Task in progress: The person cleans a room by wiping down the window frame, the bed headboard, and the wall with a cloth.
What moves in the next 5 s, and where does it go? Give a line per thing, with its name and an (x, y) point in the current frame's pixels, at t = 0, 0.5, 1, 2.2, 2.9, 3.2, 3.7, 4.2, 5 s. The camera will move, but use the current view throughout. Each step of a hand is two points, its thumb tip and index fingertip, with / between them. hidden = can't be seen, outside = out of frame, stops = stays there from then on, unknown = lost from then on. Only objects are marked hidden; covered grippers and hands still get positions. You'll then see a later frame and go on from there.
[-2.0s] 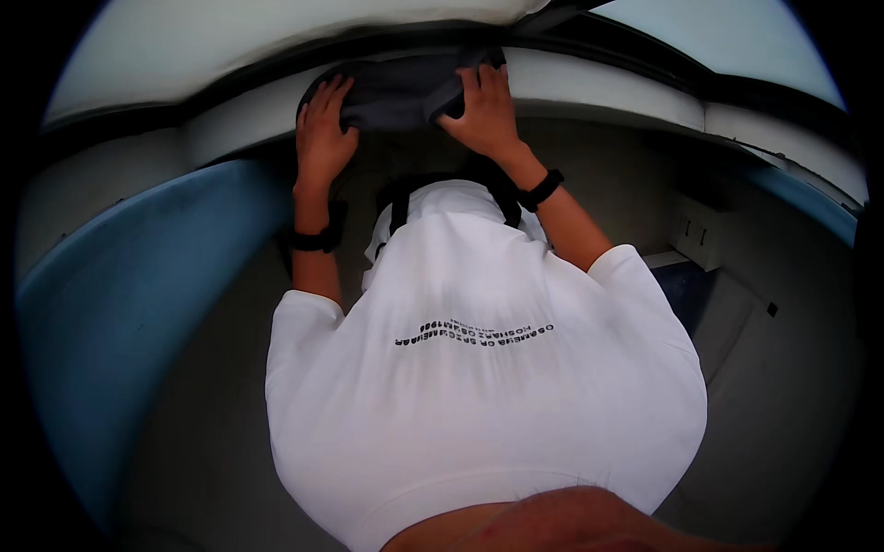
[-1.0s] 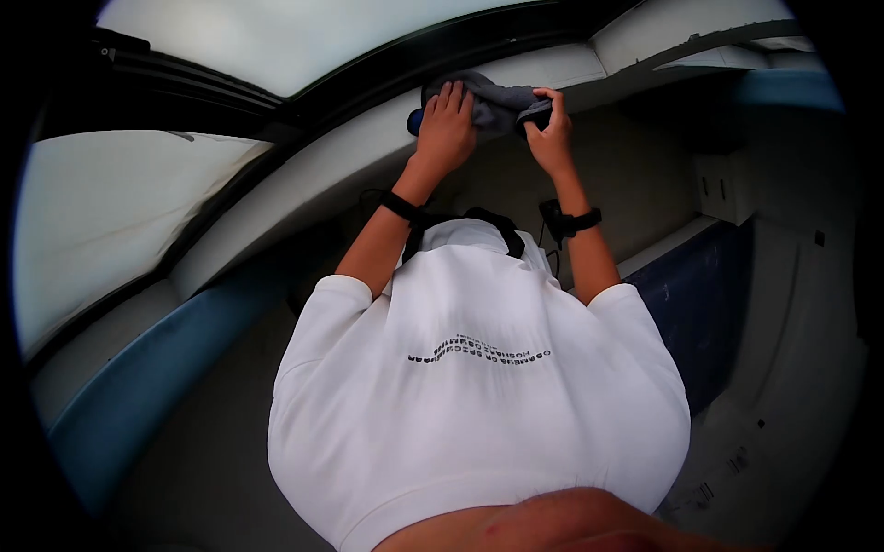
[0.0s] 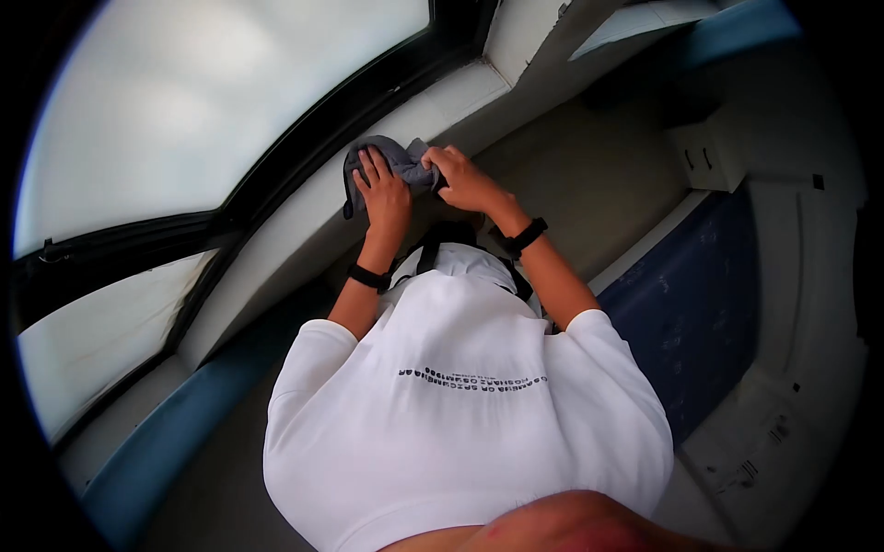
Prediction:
gray cleaning cloth: (398, 166) (475, 108) (572, 122) (675, 29) (681, 13) (689, 11) (701, 12) stops
left hand: (398, 179)/(383, 161) (466, 119)/(465, 90) (571, 125)/(591, 107) (673, 32)/(671, 18) (757, 36)/(757, 38) unknown
right hand: (444, 182)/(431, 165) (519, 149)/(516, 130) (588, 130)/(576, 112) (673, 41)/(678, 26) (682, 22)/(674, 7) (698, 17)/(689, 4) (705, 13)/(698, 2) stops

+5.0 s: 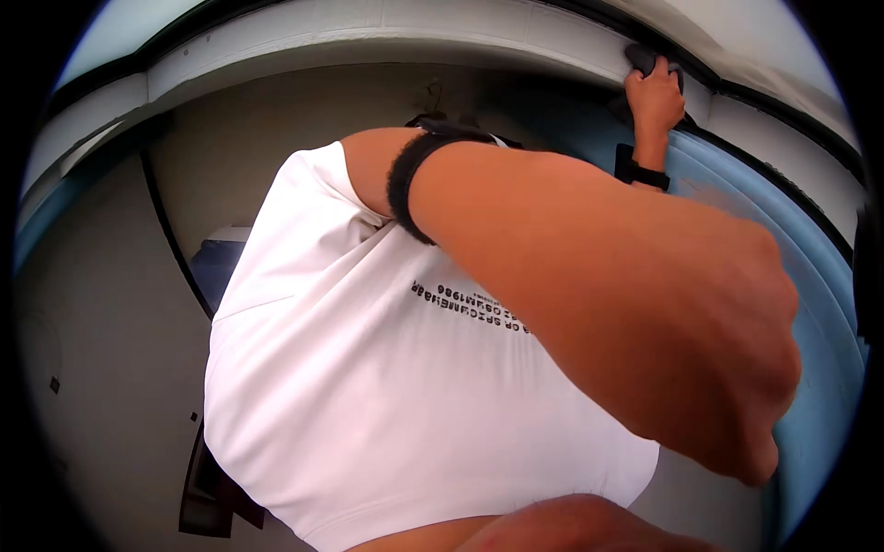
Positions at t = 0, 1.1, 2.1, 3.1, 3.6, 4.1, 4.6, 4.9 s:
gray cleaning cloth: (648, 65) (385, 24) (256, 53) (174, 73) (199, 68) (125, 147) (79, 145) (94, 126)
left hand: (651, 358)/(667, 366) (378, 51)/(392, 43) (281, 76)/(247, 64) (185, 99)/(164, 85) (220, 92)/(205, 78) (130, 158)/(116, 149) (84, 150)/(75, 148) (94, 124)/(91, 122)
right hand: (640, 69)/(654, 59) (382, 46)/(377, 12) (293, 64)/(263, 53) (188, 80)/(176, 79) (208, 79)/(193, 78) (139, 148)/(124, 149) (88, 149)/(75, 148) (104, 127)/(102, 114)

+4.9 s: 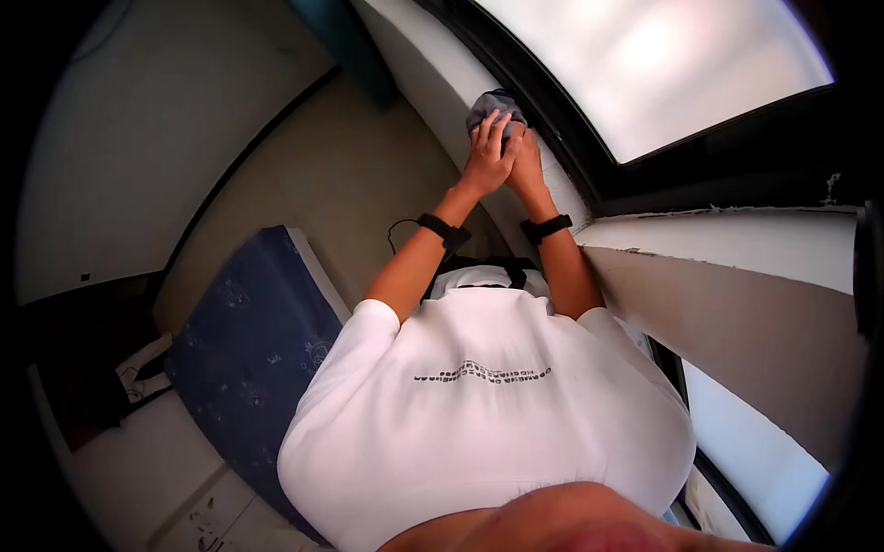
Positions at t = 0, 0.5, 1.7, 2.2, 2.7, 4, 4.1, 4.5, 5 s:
gray cleaning cloth: (496, 116) (496, 111) (474, 107) (518, 154) (485, 108) (452, 63) (445, 53) outside outside
left hand: (518, 137)/(507, 112) (501, 121)/(497, 101) (485, 93)/(482, 76) (516, 164)/(535, 139) (456, 116)/(476, 94) (421, 75)/(450, 58) (409, 65)/(438, 50) outside outside
right hand: (492, 139)/(510, 122) (484, 135)/(507, 119) (457, 129)/(472, 121) (495, 170)/(507, 158) (484, 112)/(503, 103) (448, 64)/(466, 58) (447, 56)/(466, 55) outside outside

